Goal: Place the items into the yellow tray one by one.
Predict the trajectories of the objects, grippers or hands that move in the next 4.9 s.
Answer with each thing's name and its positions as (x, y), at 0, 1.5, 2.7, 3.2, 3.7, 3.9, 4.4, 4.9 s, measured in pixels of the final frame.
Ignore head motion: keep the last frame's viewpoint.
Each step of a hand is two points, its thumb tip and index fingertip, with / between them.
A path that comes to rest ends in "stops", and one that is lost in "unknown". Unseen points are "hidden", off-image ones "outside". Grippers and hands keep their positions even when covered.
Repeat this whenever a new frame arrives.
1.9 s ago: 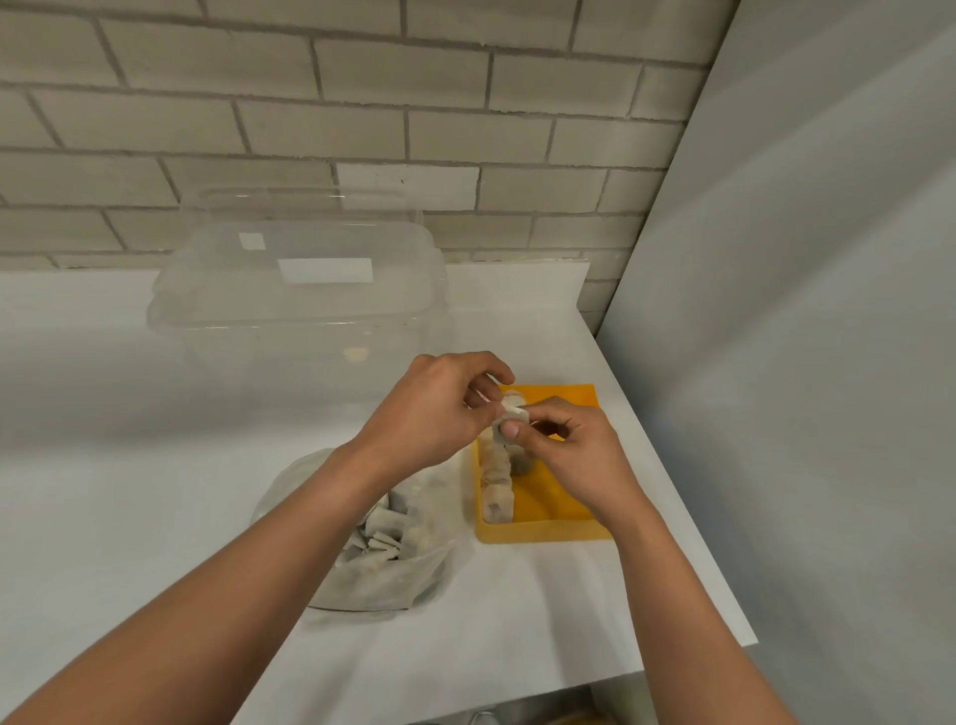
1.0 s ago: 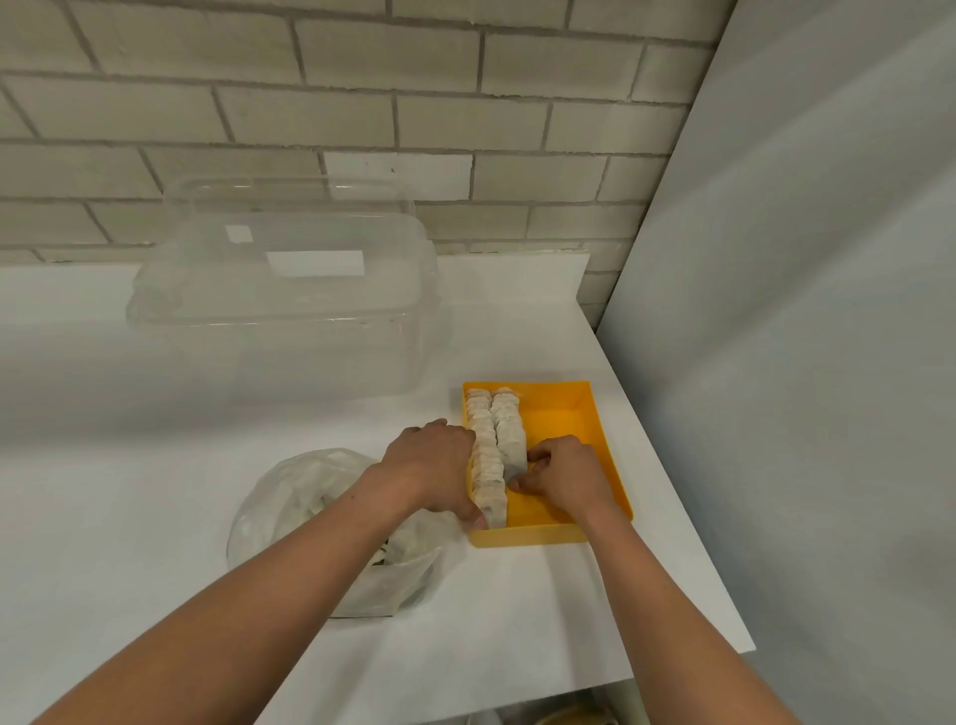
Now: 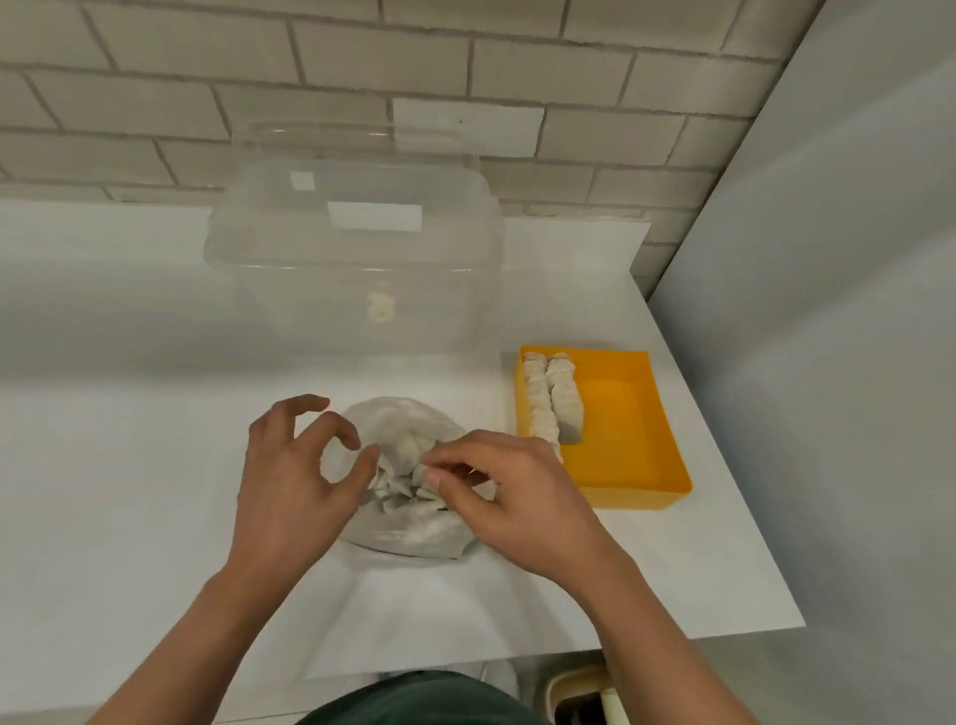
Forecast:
small stack of tea bags: hidden (397, 478) (342, 403) (410, 395) (437, 390) (440, 390) (449, 398) (459, 406)
white tea bag: hidden hidden (381, 429) (547, 383) (569, 434) (570, 431) (572, 425) hidden
left hand: (376, 455)/(361, 447) (355, 494)/(352, 434) (343, 411)/(367, 398) (408, 400)/(422, 382) (436, 392)/(448, 374) (439, 394)/(451, 376) (448, 402)/(457, 386) (464, 409)/(467, 392)
right hand: (434, 470)/(422, 461) (412, 476)/(414, 481) (391, 427)/(409, 428) (556, 388)/(567, 383) (572, 432)/(578, 422) (574, 426)/(580, 417) (564, 448)/(578, 433) (519, 383)/(521, 374)

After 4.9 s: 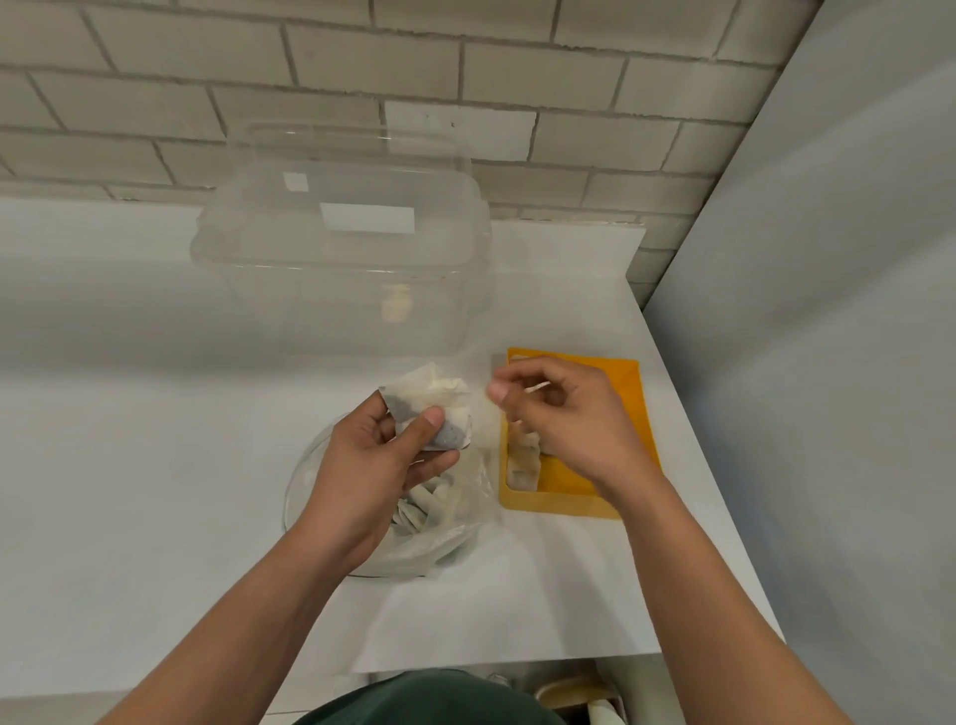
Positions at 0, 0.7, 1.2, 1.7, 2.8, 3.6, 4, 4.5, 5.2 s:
small stack of tea bags: (430, 408) (448, 402) (450, 401) (444, 403) (469, 429) (477, 432) (504, 423) (546, 431) (562, 453)
white tea bag: hidden (528, 382) (559, 440) (558, 439) (558, 445) hidden hidden hidden hidden
white tea bag: hidden hidden hidden hidden (566, 370) (553, 455) hidden hidden hidden
left hand: (434, 411)/(439, 394) (445, 402)/(459, 393) (449, 403)/(459, 388) (444, 403)/(453, 387) (472, 441)/(473, 406) (480, 442)/(473, 415) (502, 438)/(482, 433) (547, 451)/(529, 430) (521, 521)/(527, 506)
right hand: (490, 387)/(493, 378) (537, 390)/(539, 394) (563, 441)/(567, 450) (541, 460)/(572, 436) (591, 372)/(588, 368) (561, 445)/(569, 436) (545, 431)/(540, 416) (562, 438)/(557, 427) (567, 441)/(564, 438)

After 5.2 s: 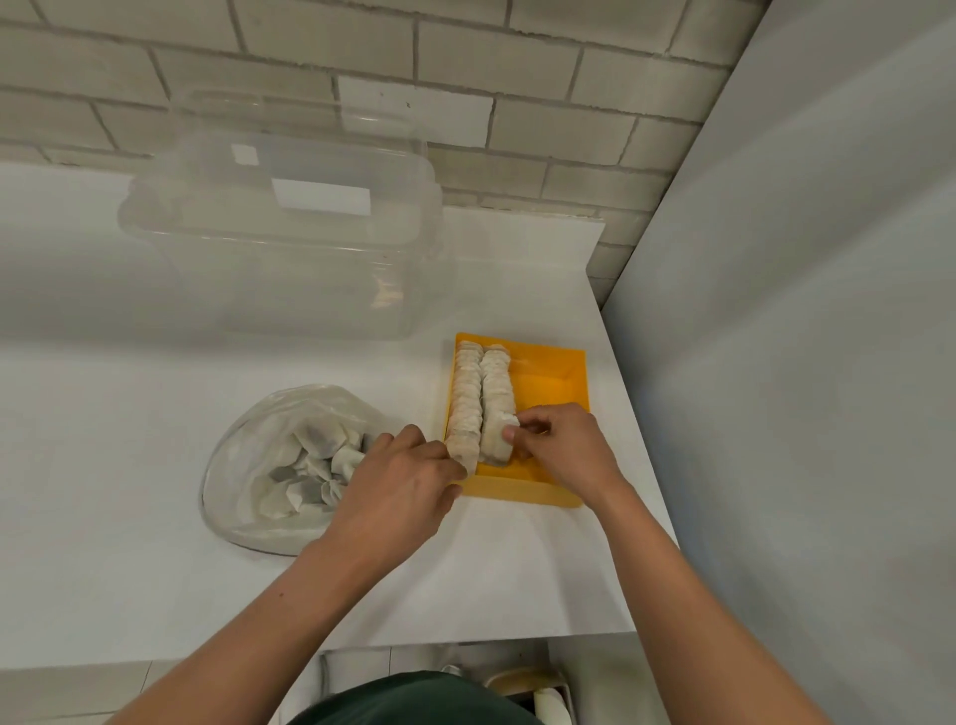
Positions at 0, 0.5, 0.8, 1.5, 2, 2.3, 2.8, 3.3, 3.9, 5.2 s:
small stack of tea bags: hidden hidden hidden hidden hidden hidden (355, 406) (302, 379) (301, 395) (359, 385)
white tea bag: hidden hidden hidden hidden hidden hidden hidden hidden (263, 357) (504, 433)
left hand: (453, 504)/(459, 488) (439, 494)/(454, 490) (445, 494)/(456, 490) (265, 452)/(263, 427) (242, 477)/(293, 403) (261, 467)/(307, 393) (281, 455)/(296, 384) (236, 402)/(248, 356) (297, 408)/(318, 395) (357, 383)/(369, 378)
right hand: (506, 426)/(504, 423) (496, 451)/(510, 434) (486, 469)/(512, 465) (492, 416)/(490, 382) (369, 460)/(374, 454) (352, 431)/(364, 429) (343, 436)/(338, 421) (295, 395)/(312, 376) (305, 365)/(315, 342) (515, 434)/(517, 426)

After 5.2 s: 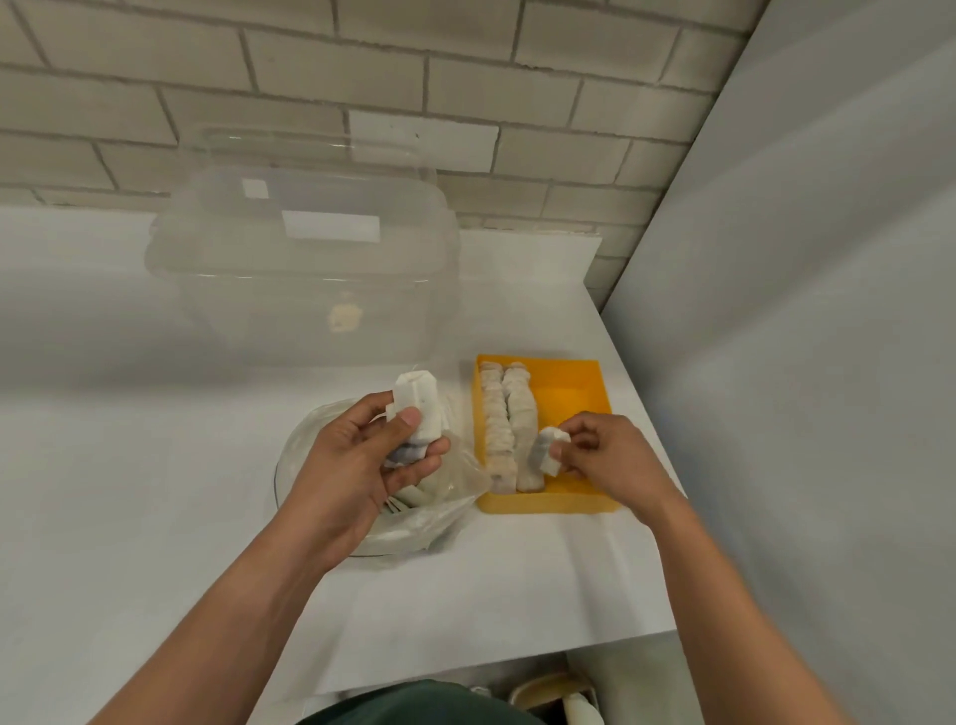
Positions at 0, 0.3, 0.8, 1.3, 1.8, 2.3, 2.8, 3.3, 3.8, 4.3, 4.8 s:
small stack of tea bags: (415, 416) (419, 413) (427, 429) (435, 441) (438, 454) (449, 443) (449, 445) (447, 441) (457, 466) (454, 456) (446, 446)
white tea bag: (550, 450) (533, 469) (530, 469) (534, 474) (534, 474) (534, 474) hidden hidden hidden hidden hidden
white tea bag: hidden hidden hidden hidden (471, 420) (524, 397) (529, 473) (529, 472) (534, 476) (534, 476) hidden
white tea bag: hidden hidden hidden hidden hidden hidden hidden hidden (475, 424) (521, 396) (533, 475)
left hand: (414, 414)/(424, 408) (416, 411)/(424, 405) (425, 423)/(434, 415) (435, 434)/(437, 418) (451, 435)/(456, 418) (443, 429)/(451, 414) (447, 444)/(455, 421) (445, 441)/(445, 414) (464, 443)/(468, 426) (448, 456)/(458, 419) (440, 444)/(446, 413)
right hand: (553, 449)/(554, 440) (535, 470)/(541, 460) (521, 496)/(542, 460) (510, 419)/(520, 404) (481, 399)/(485, 393) (537, 392)/(537, 383) (529, 471)/(530, 455) (521, 464)/(539, 442) (492, 413)/(493, 408) (536, 393)/(535, 392) (537, 469)/(536, 459)

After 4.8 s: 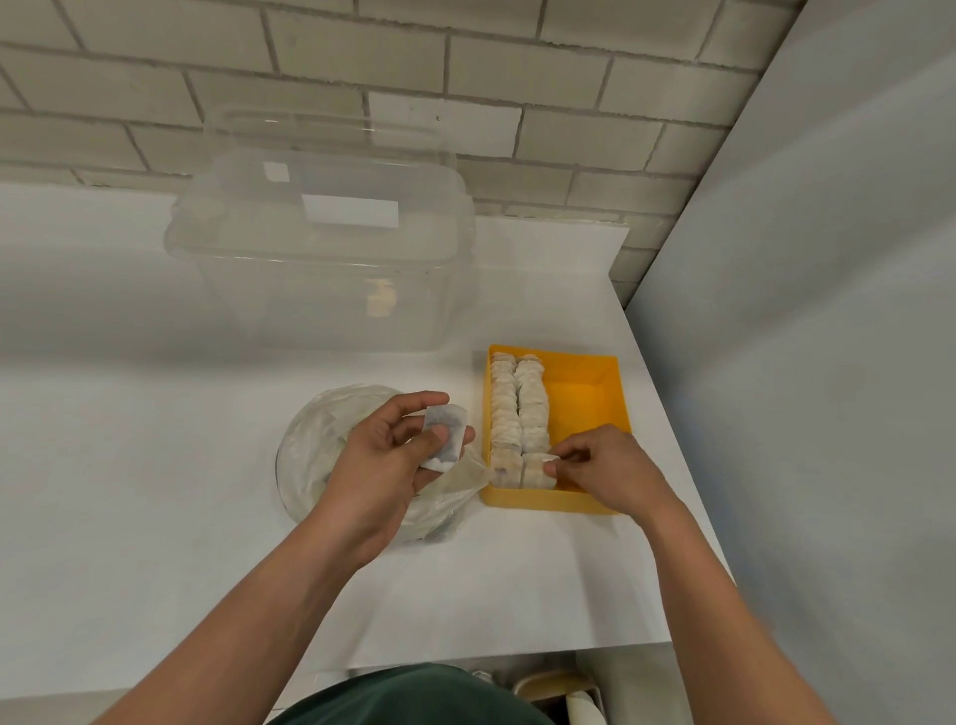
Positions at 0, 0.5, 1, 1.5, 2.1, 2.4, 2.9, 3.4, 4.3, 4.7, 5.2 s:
small stack of tea bags: (444, 437) (447, 446) (478, 454) (515, 435) (546, 464) (537, 469) stops
left hand: (440, 435)/(448, 404) (435, 439)/(458, 412) (469, 433)/(492, 432) (491, 452)/(504, 437) (496, 514)/(505, 497) (482, 497)/(494, 498) (511, 492)/(511, 482) (337, 463)/(330, 450) (368, 566)/(365, 455) (344, 522)/(357, 455) (335, 508)/(350, 472)
right hand: (543, 465)/(544, 454) (537, 460)/(551, 428) (497, 465)/(488, 448) (535, 431)/(534, 410) (557, 455)/(554, 456) (544, 471)/(547, 459) (526, 486)/(552, 450) (403, 466)/(397, 462) (346, 562)/(396, 519) (382, 514)/(395, 490) (388, 497)/(393, 498)

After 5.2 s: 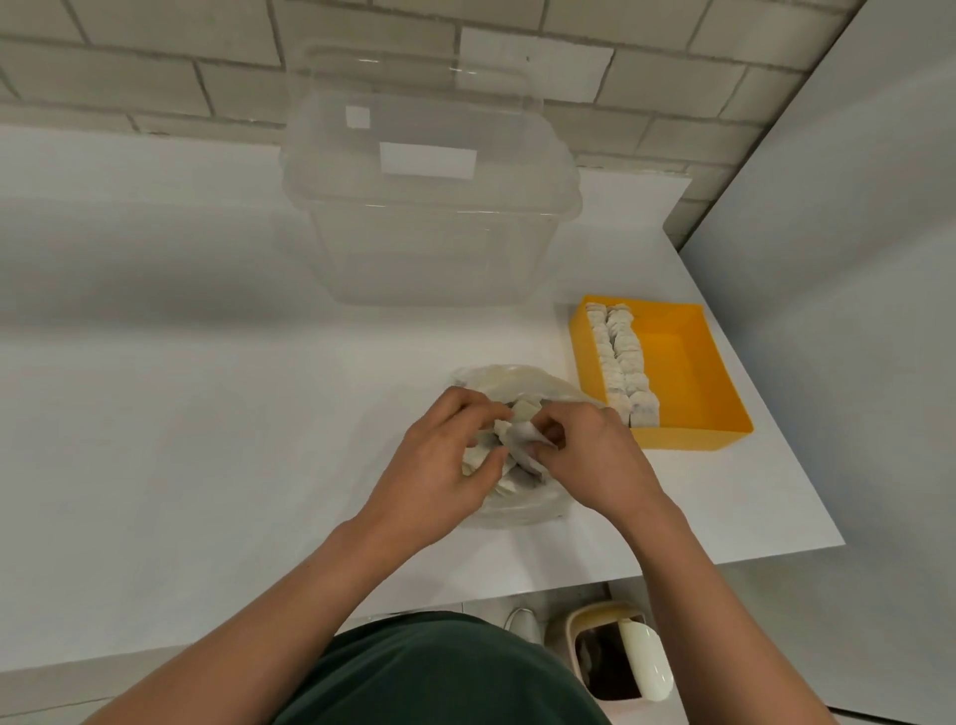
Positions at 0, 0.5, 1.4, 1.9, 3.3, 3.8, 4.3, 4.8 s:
handful of tea bags: (518, 439) (500, 439) (512, 415) (499, 412) (459, 393) (513, 382) (564, 372) (585, 373)
white tea bag: hidden hidden hidden hidden (504, 460) (612, 382) (686, 317) (650, 330)
left hand: (500, 449)/(513, 415) (493, 426)/(508, 412) (458, 398)/(483, 394) (502, 396)/(515, 390) (467, 392)/(470, 365) (521, 382)/(525, 361) (574, 369)/(574, 351) (596, 370)/(594, 357)
right hand: (532, 439)/(536, 440) (506, 440)/(516, 421) (526, 415)/(519, 404) (503, 416)/(501, 397) (520, 463)/(497, 456) (629, 393)/(619, 374) (700, 323)/(699, 315) (667, 328)/(656, 327)

